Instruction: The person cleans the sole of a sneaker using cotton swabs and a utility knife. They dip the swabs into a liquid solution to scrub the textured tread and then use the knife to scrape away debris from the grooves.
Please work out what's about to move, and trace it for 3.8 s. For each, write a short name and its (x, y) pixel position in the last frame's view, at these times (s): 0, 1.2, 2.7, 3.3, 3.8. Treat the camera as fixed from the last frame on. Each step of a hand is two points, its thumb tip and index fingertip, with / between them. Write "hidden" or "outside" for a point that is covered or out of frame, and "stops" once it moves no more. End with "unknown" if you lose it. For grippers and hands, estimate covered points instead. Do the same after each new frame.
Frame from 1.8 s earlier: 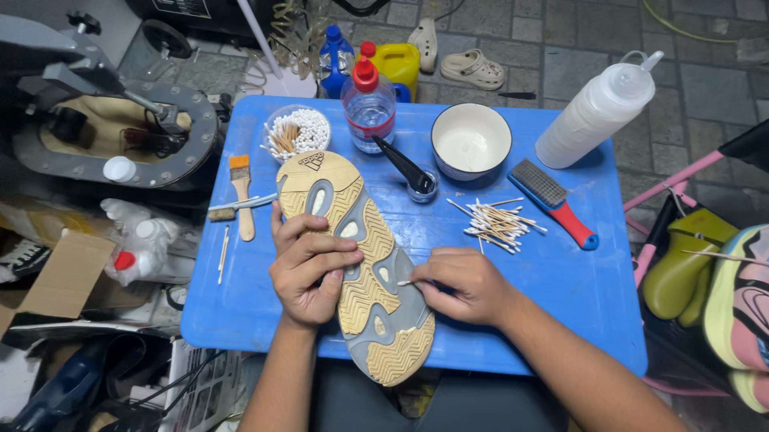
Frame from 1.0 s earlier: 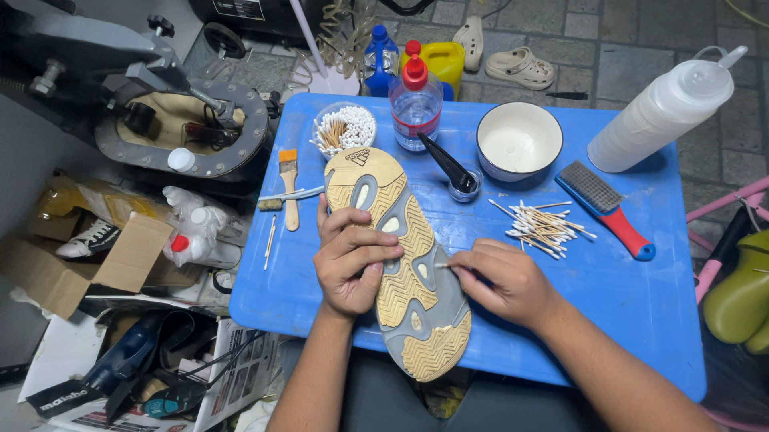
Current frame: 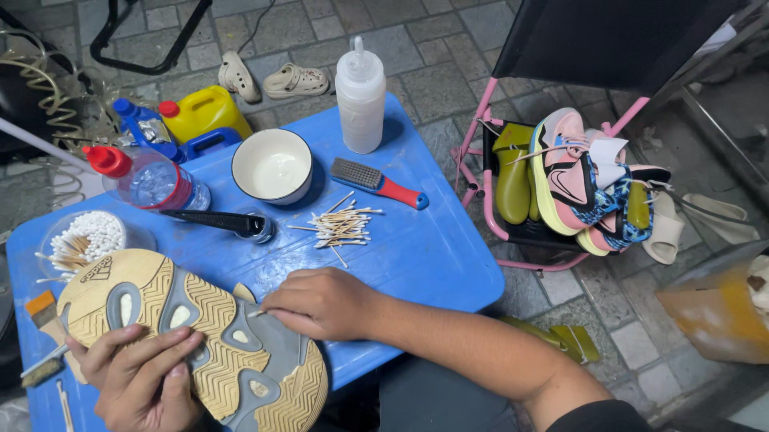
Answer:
grey sneaker with tan sole: (198, 342) (240, 337) (236, 320) (228, 315) (228, 315)
cotton swab: (257, 313) (306, 305) hidden hidden hidden
left hand: (185, 360)/(188, 335) (177, 341)/(113, 325) (182, 306)/(173, 298) unknown
right hand: (275, 320)/(267, 310) (310, 312)/(306, 312) (322, 301)/(297, 260) (332, 272)/(314, 230) (320, 290)/(314, 259)

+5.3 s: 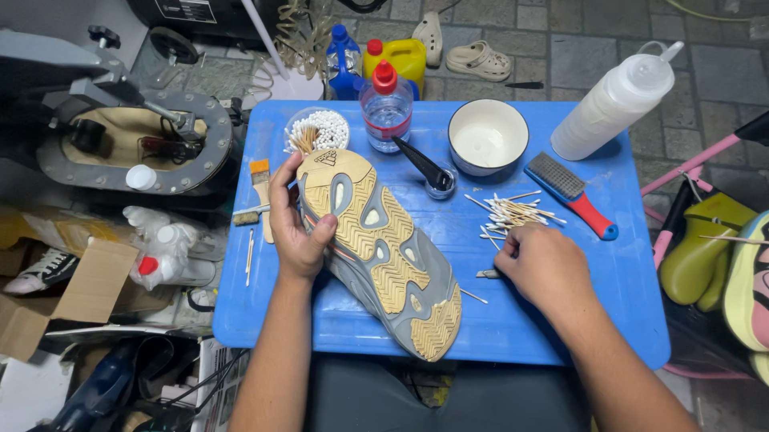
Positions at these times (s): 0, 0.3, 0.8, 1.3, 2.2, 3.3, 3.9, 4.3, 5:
cotton swab: (493, 241) (494, 242) (492, 249) (454, 185) (439, 255) (468, 196) (445, 184) (432, 264) (430, 268)
left hand: (332, 220)/(297, 157) (325, 227)/(307, 165) (336, 226)/(310, 172) (335, 225)/(312, 170) (329, 223)/(309, 168) stops
right hand: (504, 256)/(514, 257) (507, 255)/(516, 256) (507, 267)/(521, 263) (468, 193)/(468, 183) (461, 251)/(451, 245) (488, 200)/(482, 189) (459, 191)/(458, 183) (449, 263)/(444, 255) (449, 271)/(444, 265)

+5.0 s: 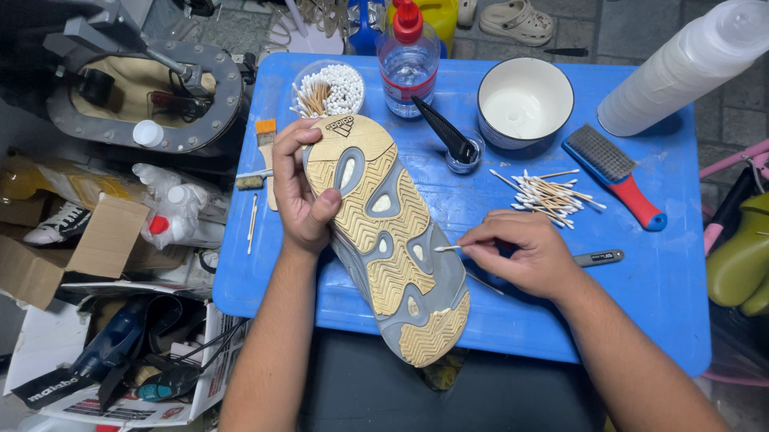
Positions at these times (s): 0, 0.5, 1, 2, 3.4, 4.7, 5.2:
cotton swab: (449, 248) (463, 234) (459, 244) (451, 262) (470, 155) (480, 216) (506, 312)
grey metal utility knife: (583, 260) (583, 260) (583, 260) (583, 260) (583, 260) (583, 260) (558, 273)
left hand: (334, 193)/(316, 132) (344, 186)/(350, 169) (341, 186)/(354, 186) stops
right hand: (470, 254)/(464, 246) (489, 234)/(482, 227) (488, 164)/(480, 150) (473, 264)/(465, 257) (490, 164)/(488, 155) (493, 224)/(492, 209) (547, 275)/(557, 260)

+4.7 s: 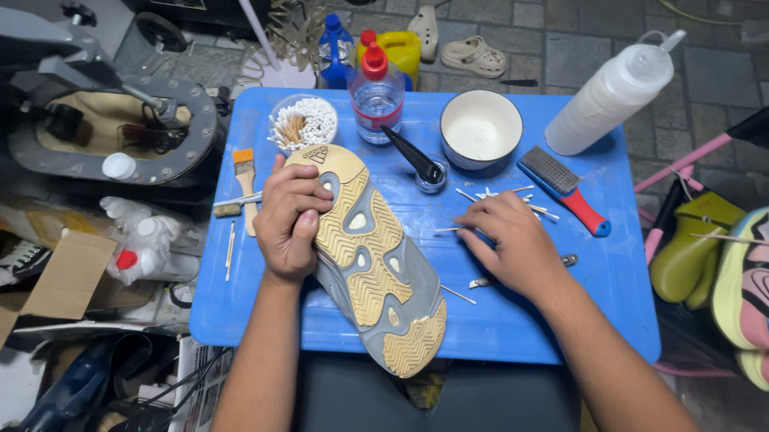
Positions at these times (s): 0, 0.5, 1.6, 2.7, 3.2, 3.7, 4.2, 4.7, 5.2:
cotton swab: (449, 229) (477, 320) stops
grey metal utility knife: (493, 280) (511, 274) (503, 297) (457, 220) (455, 235) (434, 242) stops
left hand: (312, 211)/(326, 208) (311, 210)/(326, 207) (313, 209)/(326, 206) (313, 208)/(327, 207) (315, 209)/(327, 205) (315, 203)/(327, 203) (318, 203)/(327, 206) (343, 223)/(348, 214) (420, 297)/(383, 210)
right hand: (463, 237)/(461, 223) (514, 282)/(522, 268) (516, 308)/(515, 291) (469, 242)/(456, 223) (458, 246)/(445, 229) (441, 254)/(430, 236) (437, 255)/(429, 239) stops

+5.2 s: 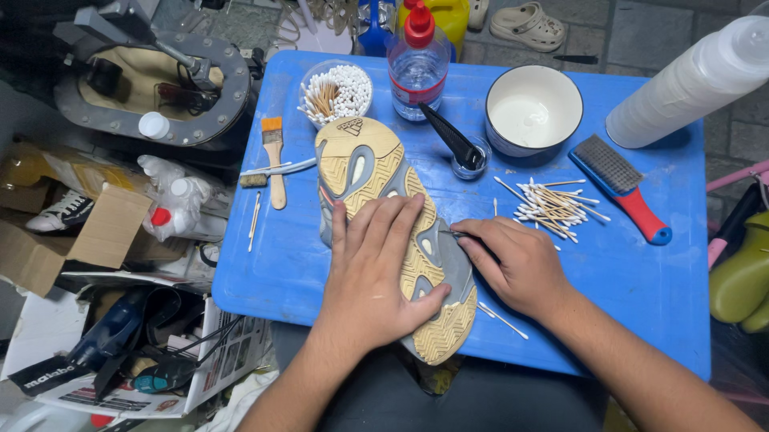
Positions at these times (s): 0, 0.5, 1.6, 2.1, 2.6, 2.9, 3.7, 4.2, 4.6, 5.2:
grey metal utility knife: (463, 235) (451, 244) (447, 230) (449, 240) (445, 231) (447, 240) stops
left hand: (446, 291)/(416, 196) (426, 291)/(407, 209) (403, 292)/(404, 232) stops

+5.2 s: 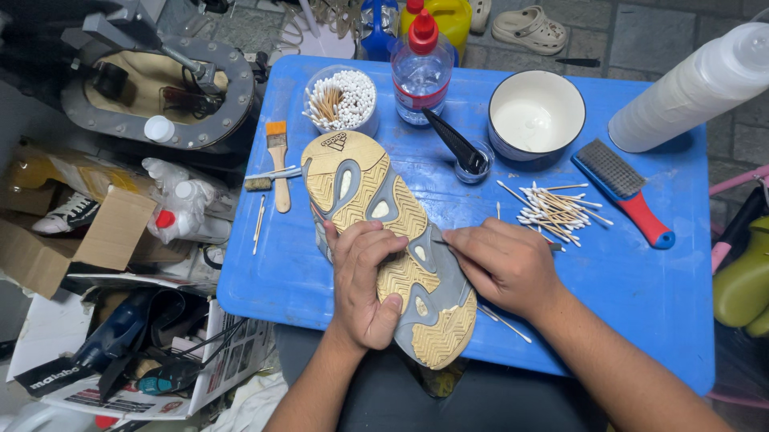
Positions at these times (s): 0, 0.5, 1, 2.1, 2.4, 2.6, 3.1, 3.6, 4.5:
grey sneaker with tan sole: (389, 248) (391, 249) (391, 250) (389, 247) (392, 248) (398, 247) (401, 239) (399, 237) (391, 247)
grey metal utility knife: (446, 242) (445, 234) (446, 234) (479, 227) (483, 229) (485, 230) (491, 234) (489, 243) (451, 256)
left hand: (402, 294)/(400, 239) (404, 293)/(399, 238) (403, 294)/(399, 240) (401, 294)/(392, 243) (406, 277)/(384, 232) (407, 261)/(391, 232) (415, 256)/(408, 231) (441, 205)/(431, 191) (426, 215)/(417, 205)
right hand: (455, 253)/(446, 235) (454, 245)/(448, 228) (453, 245)/(450, 228) (458, 242)/(441, 219) (473, 235)/(459, 215) (478, 235)/(466, 219) (476, 239)/(476, 224) (474, 244)/(469, 232) (458, 263)/(446, 245)

